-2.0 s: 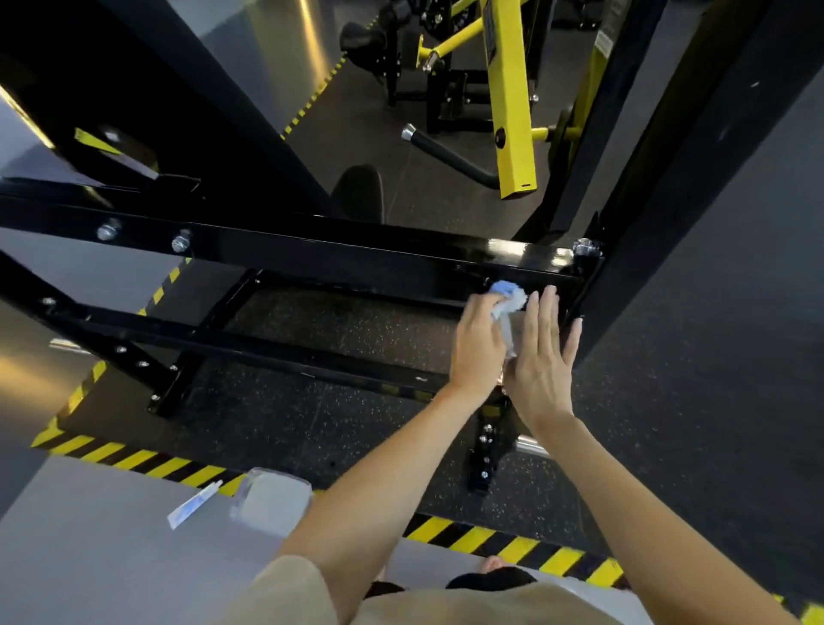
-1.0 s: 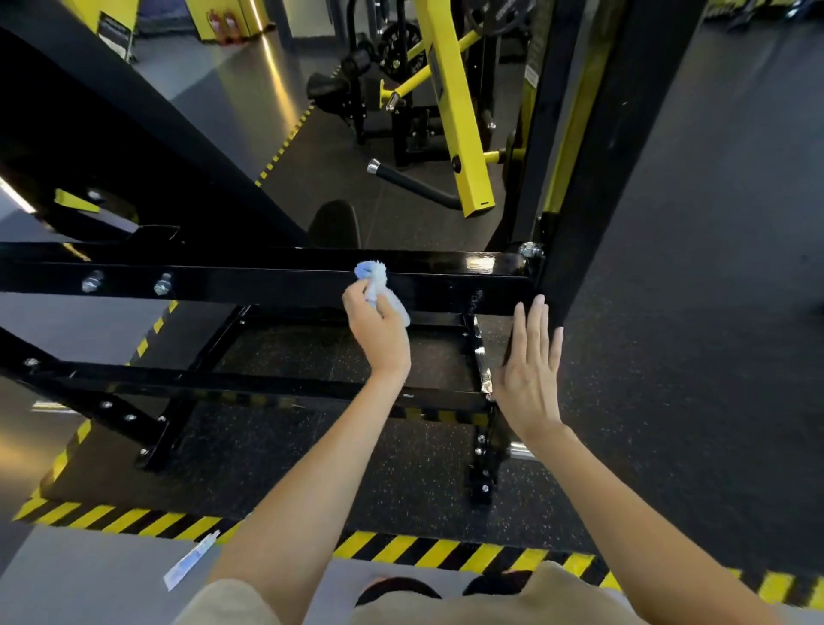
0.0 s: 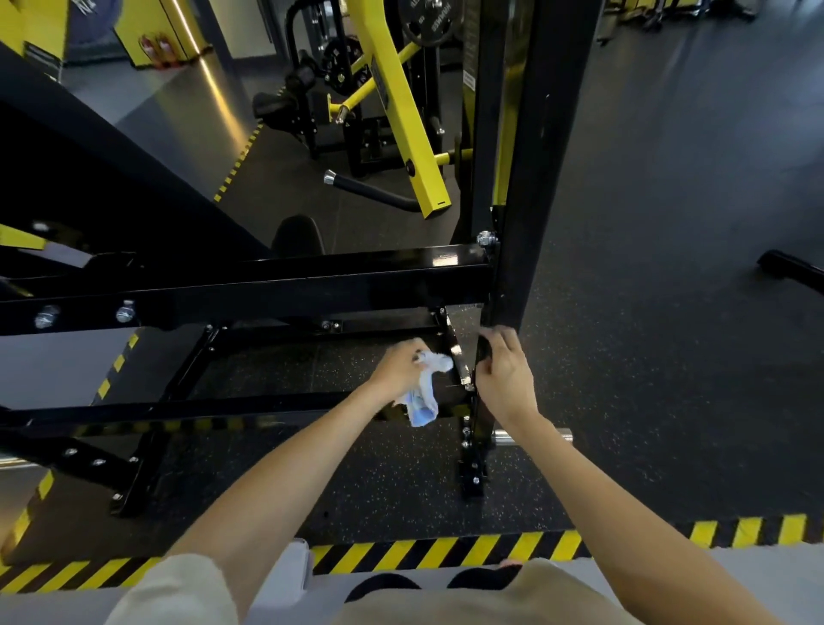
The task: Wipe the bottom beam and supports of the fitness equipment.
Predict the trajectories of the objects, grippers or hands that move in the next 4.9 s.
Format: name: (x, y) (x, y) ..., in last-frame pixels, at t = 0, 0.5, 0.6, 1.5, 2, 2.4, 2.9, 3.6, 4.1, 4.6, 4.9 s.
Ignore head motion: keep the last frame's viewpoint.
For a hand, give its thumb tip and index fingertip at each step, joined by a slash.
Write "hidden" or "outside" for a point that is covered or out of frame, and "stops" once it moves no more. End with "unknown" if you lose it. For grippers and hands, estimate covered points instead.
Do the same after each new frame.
blue and white striped cloth: (424, 385) (378, 373) (371, 369) (330, 289) (477, 313) (356, 335) (463, 364) (443, 278) (394, 409) (122, 556) (66, 559)
left hand: (420, 362)/(427, 358) (360, 362)/(361, 362) (358, 360)/(363, 375) (341, 294)/(321, 283) (473, 320)/(471, 305) (347, 334)/(343, 330) (453, 350)/(457, 351) (452, 292)/(446, 283) (386, 398)/(388, 392) (103, 526)/(150, 514) (32, 549)/(67, 537)
right hand: (490, 362)/(484, 327) (384, 358)/(383, 360) (368, 366)/(370, 364) (471, 344)/(478, 296) (507, 349)/(510, 292) (493, 353)/(502, 295) (501, 352)/(506, 294) (501, 356)/(500, 299) (432, 418)/(428, 383) (144, 568)/(135, 577) (102, 572)/(97, 575)

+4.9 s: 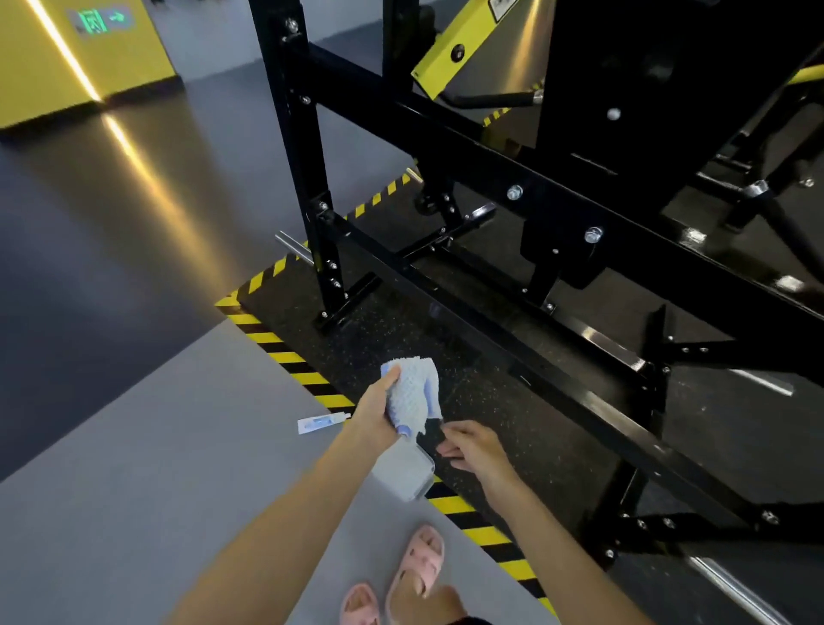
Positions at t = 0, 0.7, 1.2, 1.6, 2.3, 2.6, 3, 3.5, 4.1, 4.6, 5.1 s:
blue and white striped cloth: (412, 393) (330, 301) (334, 206) (346, 227) (335, 225) (338, 224) (335, 222) (367, 247) (367, 240) (382, 249) (382, 251)
left hand: (402, 368)/(414, 374) (329, 288)/(334, 295) (334, 212)/(336, 203) (346, 235)/(355, 224) (332, 233)/(339, 220) (336, 229)/(344, 218) (331, 232)/(338, 216) (365, 251)/(376, 240) (366, 246)/(378, 240) (385, 255)/(395, 249) (387, 256)/(392, 251)
right hand: (446, 432)/(439, 430) (352, 314)/(364, 294) (371, 268)/(380, 243) (374, 293)/(382, 264) (374, 279)/(381, 253) (373, 278)/(380, 252) (373, 279)/(381, 253) (376, 288)/(380, 258) (425, 318)/(446, 292) (452, 342)/(469, 314) (448, 338)/(469, 312)

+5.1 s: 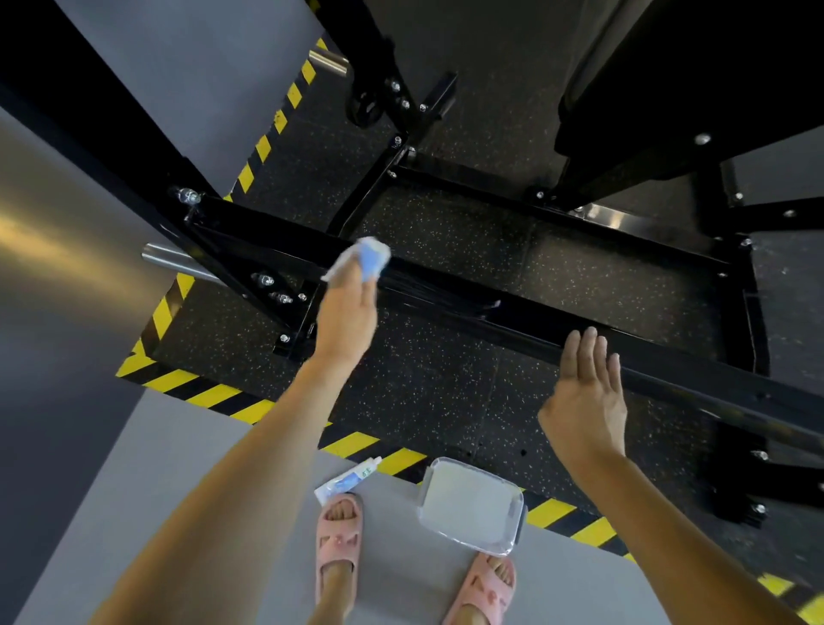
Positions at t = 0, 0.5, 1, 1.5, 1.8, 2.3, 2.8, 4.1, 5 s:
blue and white striped cloth: (362, 260) (413, 280) (451, 293) (505, 312) (662, 382) (701, 392) (691, 384) (669, 474) (579, 457)
left hand: (376, 271)/(381, 251) (419, 289)/(429, 268) (453, 300)/(448, 274) (507, 322)/(499, 293) (651, 380)/(676, 348) (698, 392)/(716, 352) (683, 383)/(708, 350) (605, 412)/(589, 427) (569, 424)/(559, 418)
right hand: (558, 393)/(584, 330) (559, 398)/(581, 331) (633, 416)/(649, 348) (699, 437)/(729, 375) (721, 449)/(729, 375) (730, 445)/(721, 371) (761, 464)/(754, 395) (651, 452)/(659, 453) (625, 448)/(638, 456)

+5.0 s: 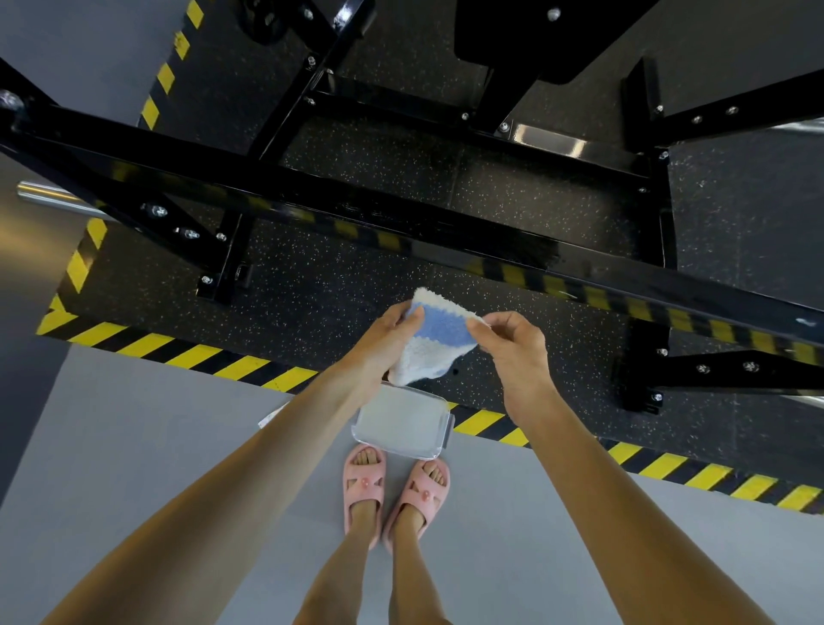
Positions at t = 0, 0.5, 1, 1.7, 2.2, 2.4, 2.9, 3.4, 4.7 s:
blue and white striped cloth: (433, 335) (425, 359) (455, 362) (435, 353) (427, 350) (424, 355) (451, 350) (420, 339) (411, 354)
left hand: (423, 306)/(425, 307) (424, 348)/(437, 338) (423, 348)/(439, 338) (397, 336)/(404, 344) (395, 332)/(401, 334) (400, 336)/(405, 339) (450, 350)/(442, 342) (332, 325)/(340, 323) (369, 321)/(365, 328)
right hand: (468, 321)/(476, 324) (446, 354)/(433, 369) (471, 347)/(479, 331) (465, 353)/(466, 324) (463, 346)/(467, 316) (447, 346)/(451, 320) (437, 355)/(452, 328) (511, 349)/(506, 332) (464, 325)/(451, 342)

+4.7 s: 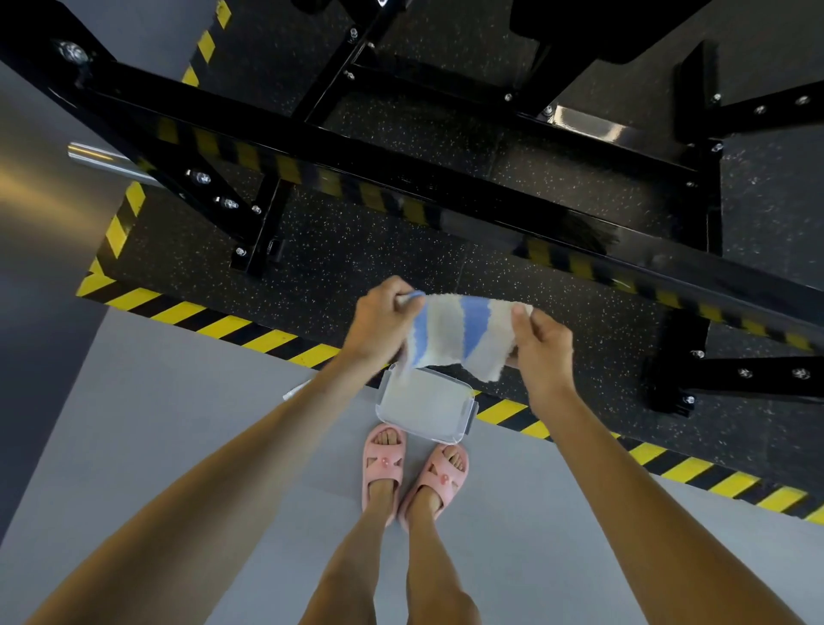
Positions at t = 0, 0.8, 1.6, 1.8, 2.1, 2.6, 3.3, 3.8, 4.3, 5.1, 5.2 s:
blue and white striped cloth: (460, 334) (443, 324) (264, 151) (302, 120) (421, 153) (510, 186) (569, 222) (591, 223) (628, 230) (762, 275) (695, 253)
left hand: (418, 297)/(414, 304) (427, 310)/(422, 312) (270, 159)/(255, 141) (313, 149)/(307, 132) (416, 167)/(426, 162) (486, 215)/(506, 164) (548, 263)/(551, 219) (571, 275)/(581, 217) (609, 286)/(635, 221) (705, 315)/(767, 262) (665, 298)/(688, 241)
right hand: (516, 307)/(501, 323) (472, 300)/(460, 296) (459, 225)/(461, 198) (492, 256)/(511, 202) (533, 283)/(570, 225) (604, 307)/(646, 245) (742, 342)/(771, 277) (736, 354)/(761, 282) (733, 352)/(760, 283) outside outside

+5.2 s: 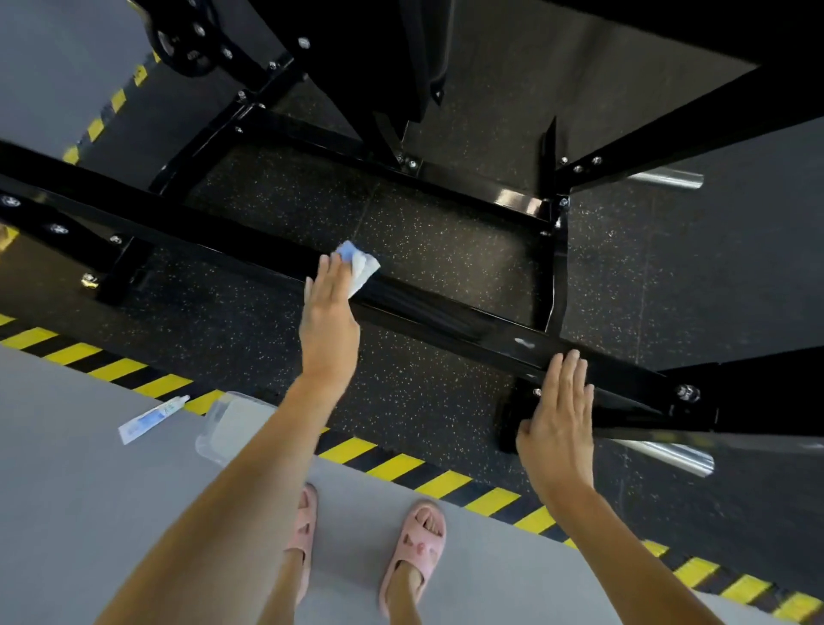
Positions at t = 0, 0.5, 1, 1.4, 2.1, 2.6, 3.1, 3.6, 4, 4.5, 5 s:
blue and white striped cloth: (353, 268) (384, 279) (448, 314) (463, 323) (492, 331) (599, 374) (635, 387) (517, 341) (380, 291) (256, 261) (227, 379)
left hand: (331, 310)/(338, 256) (359, 319)/(367, 273) (406, 359)/(441, 310) (420, 353)/(453, 317) (487, 365)/(506, 320) (585, 400)/(616, 373) (651, 413)/(662, 390) (515, 365)/(542, 332) (380, 315)/(403, 276) (254, 293)/(264, 245) (217, 374)/(223, 371)
right hand: (542, 422)/(564, 359) (541, 432)/(557, 362) (575, 436)/(599, 373) (578, 452)/(597, 381) (592, 443)/(616, 379) (657, 475)/(675, 424) (660, 476)/(681, 429) (561, 445)/(594, 390) (445, 392)/(466, 334) (323, 373)/(337, 306) (268, 366)/(280, 324)

